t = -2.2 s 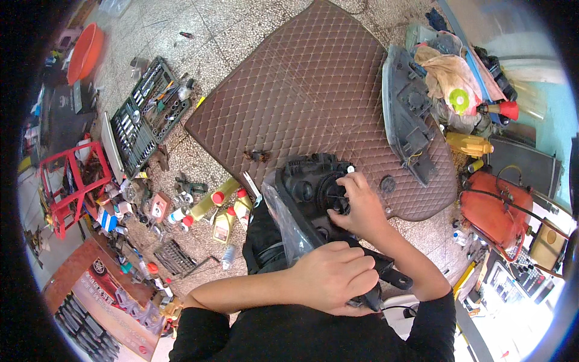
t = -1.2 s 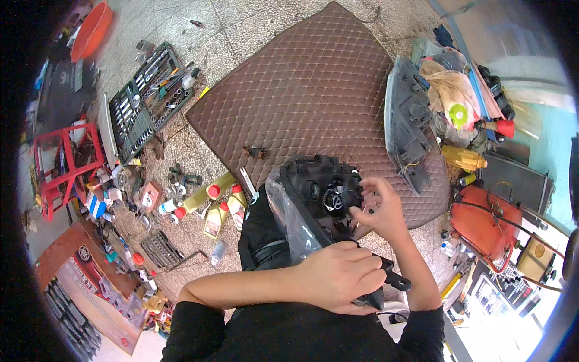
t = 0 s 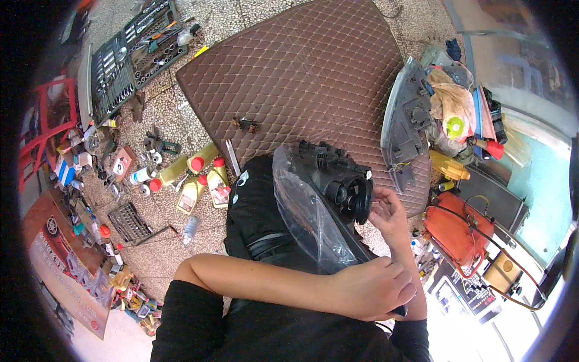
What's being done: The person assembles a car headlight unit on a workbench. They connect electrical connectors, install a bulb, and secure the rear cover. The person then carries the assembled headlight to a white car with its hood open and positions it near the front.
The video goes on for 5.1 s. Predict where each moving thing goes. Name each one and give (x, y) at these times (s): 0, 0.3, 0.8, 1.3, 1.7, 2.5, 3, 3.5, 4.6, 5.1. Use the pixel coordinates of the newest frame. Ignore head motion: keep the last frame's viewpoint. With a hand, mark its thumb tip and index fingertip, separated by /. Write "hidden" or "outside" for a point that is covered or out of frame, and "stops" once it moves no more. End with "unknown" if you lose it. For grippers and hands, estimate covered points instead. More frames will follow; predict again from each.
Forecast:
black headlight unit with plastic-wrapped lens: (327, 210) (326, 211) (325, 210) (324, 210) (322, 211) (371, 237) (370, 237) (382, 246) (377, 239) (377, 238)
large round black ribbed cover: (362, 201) (357, 196) (355, 196) (355, 198) (355, 198) (330, 182) (337, 182) (336, 184) (345, 193) (342, 190)
left hand: (390, 312)/(400, 292) (388, 316)/(400, 290) (384, 317)/(395, 291) (385, 316)/(400, 290) (385, 315)/(399, 289) (356, 303)/(362, 281) (342, 296)/(358, 277) (360, 299)/(372, 282) (377, 304)/(379, 285) (378, 304)/(379, 285)
right hand: (366, 215)/(374, 190) (353, 217)/(367, 192) (350, 215)/(366, 190) (349, 216)/(365, 189) (351, 217)/(365, 187) (320, 198)/(342, 176) (323, 200)/(350, 172) (327, 201)/(350, 179) (337, 209)/(355, 182) (335, 208)/(353, 185)

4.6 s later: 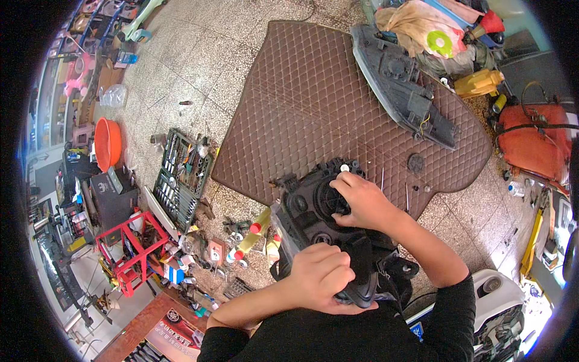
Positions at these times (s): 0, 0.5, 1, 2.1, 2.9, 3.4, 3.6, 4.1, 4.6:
large round black ribbed cover: (332, 198) (331, 197) (332, 197) (333, 195) (336, 196) (343, 195) (345, 195) (377, 177) (350, 195)
left hand: (372, 301)/(345, 279) (373, 301)/(345, 279) (378, 299)/(349, 278) (376, 298)/(349, 273) (382, 297)/(350, 276) (383, 299)/(363, 273) (385, 300)/(369, 272) (382, 303)/(369, 275) (381, 305)/(355, 280)
right hand: (336, 215)/(334, 184) (336, 215)/(338, 188) (328, 208)/(342, 189) (337, 208)/(342, 180) (342, 213)/(339, 181) (354, 210)/(361, 204) (356, 208)/(362, 204) (388, 191)/(392, 190) (362, 207)/(369, 205)

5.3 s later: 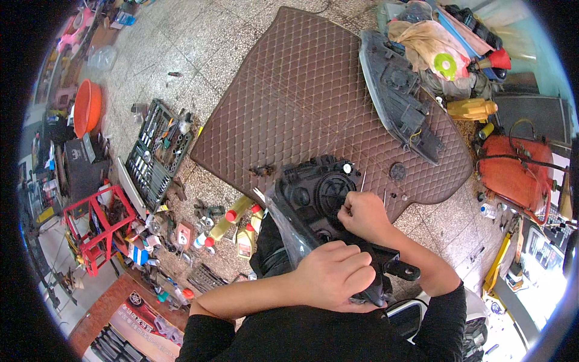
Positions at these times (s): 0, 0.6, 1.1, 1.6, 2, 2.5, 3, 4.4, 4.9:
left hand: (373, 303)/(364, 275) (375, 302)/(366, 274) (375, 302)/(367, 275) (378, 303)/(370, 275) (381, 302)/(365, 277) (378, 303)/(369, 276) (381, 304)/(367, 278) (376, 302)/(362, 277) (374, 301)/(352, 278)
right hand: (342, 210)/(349, 209) (344, 211)/(351, 209) (344, 210)/(351, 209) (346, 209)/(353, 207) (340, 215)/(342, 178) (338, 213)/(341, 178) (339, 213)/(339, 179) (336, 214)/(337, 183) (328, 209)/(338, 187)

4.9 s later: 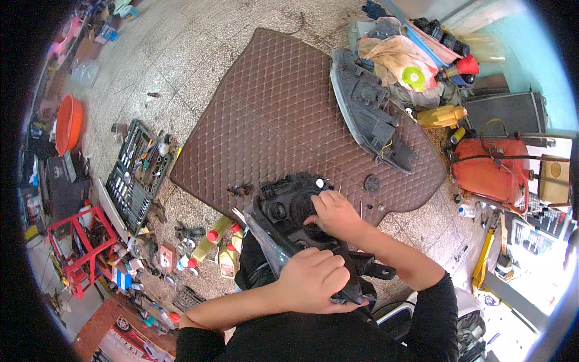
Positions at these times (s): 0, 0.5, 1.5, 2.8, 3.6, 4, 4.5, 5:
black headlight unit with plastic-wrapped lens: (299, 235) (309, 229) (316, 173) (287, 204) (289, 224) (293, 239) stops
large round black ribbed cover: (306, 208) (316, 204) (325, 156) (291, 181) (297, 197) (301, 207) (304, 214) (304, 214)
small dusty round ribbed cap: (372, 183) (372, 183) (372, 183) (369, 181) (328, 180) (332, 177) (312, 184) (299, 179)
left hand: (360, 302)/(336, 281) (339, 292)/(312, 269) (282, 153)/(248, 137) (269, 254)/(252, 250) (228, 310)/(246, 270) (266, 327)/(268, 284) (272, 319)/(265, 287) (267, 301)/(258, 285)
right hand: (306, 222)/(314, 201) (344, 189)/(347, 183) (356, 240)/(357, 245) (358, 189)/(377, 180) (321, 198)/(324, 164) (342, 184)/(324, 162) (309, 190)/(307, 172) (294, 194)/(295, 171)

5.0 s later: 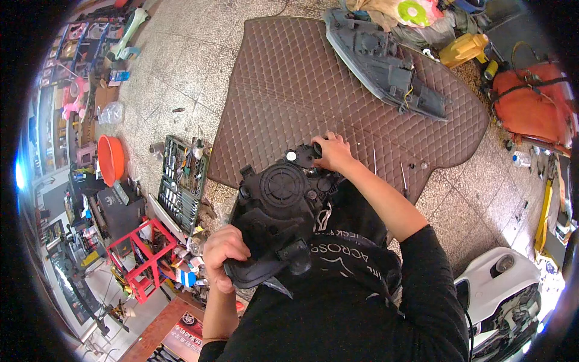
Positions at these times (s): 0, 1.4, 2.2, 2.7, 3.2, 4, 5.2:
black headlight unit with plastic-wrapped lens: (276, 214) (269, 157) (264, 148) (264, 164) (270, 175) (303, 267) (288, 215)
large round black ribbed cover: (282, 185) (278, 130) (266, 128) (267, 142) hidden hidden hidden
small dusty round ribbed cap: (317, 150) (389, 137) stops
left hand: (236, 276)/(244, 261) (138, 151)/(178, 157) (131, 143)/(165, 153) (120, 154)/(155, 147) (138, 159)/(134, 120) (302, 282)/(296, 249) (188, 259)/(183, 200)
right hand: (315, 166)/(313, 143) (417, 163)/(424, 163) (412, 165)/(421, 160) (407, 165)/(418, 156) (401, 170)/(402, 156) (400, 199)/(397, 185) (372, 224)/(376, 214)

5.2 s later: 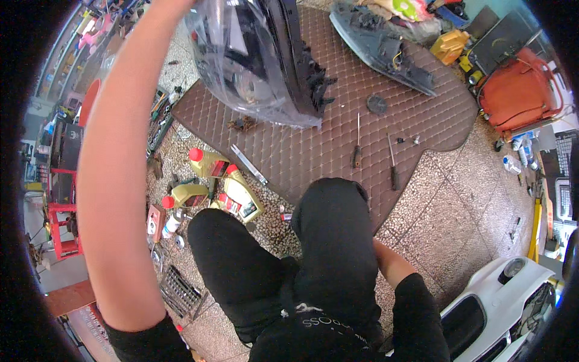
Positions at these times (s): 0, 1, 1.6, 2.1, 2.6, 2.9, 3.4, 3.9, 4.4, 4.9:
black headlight unit with plastic-wrapped lens: (258, 54) (197, 41) (201, 26) (209, 27) (213, 20) (215, 16) (217, 17) (222, 18) (218, 24) outside
large round black ribbed cover: hidden (216, 27) (216, 12) (222, 15) (227, 10) (230, 8) (231, 9) (236, 12) (232, 19) outside
small black round dust cap: hidden (289, 68) (302, 28) (308, 14) (303, 59) (294, 66) (299, 63) (321, 69) (330, 81) (323, 58)
left hand: outside (95, 45)/(125, 56) (113, 44)/(148, 70) (120, 41)/(151, 72) unknown
right hand: (348, 224)/(353, 213) (279, 77)/(293, 63) (319, 11)/(293, 24) outside/(297, 8) (294, 62)/(300, 51) (289, 74)/(292, 53) (294, 72)/(299, 51) (312, 78)/(324, 59) (323, 90)/(333, 70) (318, 67)/(327, 47)

